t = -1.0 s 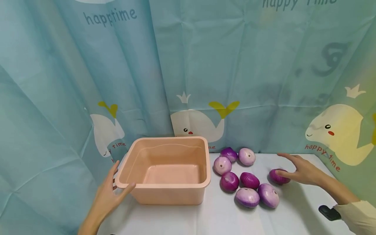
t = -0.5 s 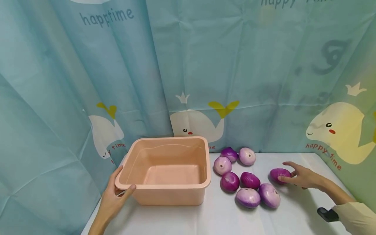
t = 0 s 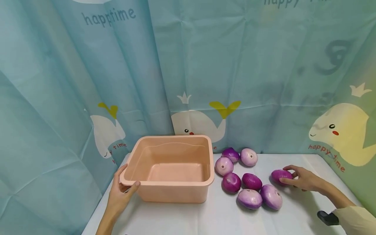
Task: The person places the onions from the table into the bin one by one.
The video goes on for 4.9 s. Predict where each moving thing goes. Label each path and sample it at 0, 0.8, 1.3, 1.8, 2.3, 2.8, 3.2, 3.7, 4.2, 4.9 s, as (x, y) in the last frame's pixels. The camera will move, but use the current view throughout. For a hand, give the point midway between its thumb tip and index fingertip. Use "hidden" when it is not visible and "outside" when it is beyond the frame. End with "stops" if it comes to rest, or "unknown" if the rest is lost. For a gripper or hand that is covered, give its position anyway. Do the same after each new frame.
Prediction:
dark purple onion: (281, 178) (282, 165) (285, 143) (282, 139) (253, 130) (206, 134) (182, 140) (174, 145) (163, 167) (163, 167)
right hand: (283, 176) (283, 164) (285, 144) (283, 140) (253, 131) (205, 134) (182, 142) (174, 146) (174, 144) (207, 139)

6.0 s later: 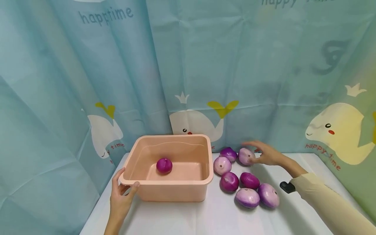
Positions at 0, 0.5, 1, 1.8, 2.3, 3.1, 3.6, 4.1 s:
pale purple onion: (246, 157) (247, 157) (245, 160) (250, 152) (254, 135) (252, 131) (223, 132) (198, 139)
right hand: (245, 154) (246, 158) (244, 160) (247, 152) (254, 136) (250, 130) (222, 131) (196, 137)

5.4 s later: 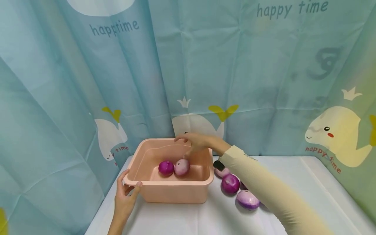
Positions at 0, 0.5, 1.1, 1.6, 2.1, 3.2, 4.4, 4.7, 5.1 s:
pale purple onion: (269, 197) (269, 197) (269, 197) (269, 197) (267, 196) (268, 179) (253, 140) (239, 137) (215, 135)
right hand: (179, 150) (201, 145) (248, 166) (267, 187) (266, 195) (267, 179) (252, 141) (238, 137) (213, 135)

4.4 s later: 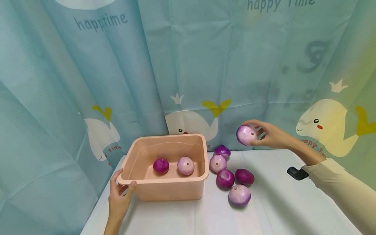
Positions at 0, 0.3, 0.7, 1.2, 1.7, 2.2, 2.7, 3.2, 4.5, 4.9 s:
pale purple onion: (247, 135) (233, 132) (209, 131) (185, 135) (173, 140) (172, 142) (171, 174) stops
right hand: (246, 136) (232, 133) (207, 132) (182, 136) (172, 142) (170, 144) (171, 141) (185, 136) (224, 150) (224, 154)

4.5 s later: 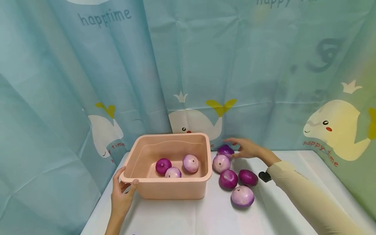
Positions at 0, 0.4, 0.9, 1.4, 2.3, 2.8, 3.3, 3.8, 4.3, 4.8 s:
two-tone purple onion: (226, 151) (225, 152) (225, 151) (227, 152) (233, 135) (233, 129) (221, 130) (193, 133) (176, 140) (176, 161)
right hand: (228, 150) (228, 154) (225, 153) (226, 152) (235, 137) (235, 131) (223, 131) (194, 133) (176, 142) (175, 143)

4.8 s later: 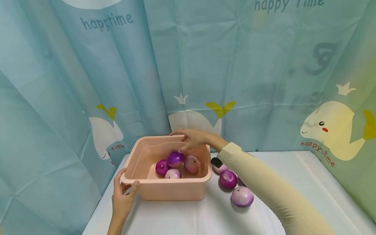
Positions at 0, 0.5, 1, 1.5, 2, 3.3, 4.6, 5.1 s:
dark purple onion: (247, 179) (247, 179) (247, 179) (247, 179) (247, 179) (248, 178) (247, 146) (246, 133)
right hand: (175, 144) (180, 142) (200, 143) (229, 154) (241, 167) (246, 179) (245, 147) (246, 134)

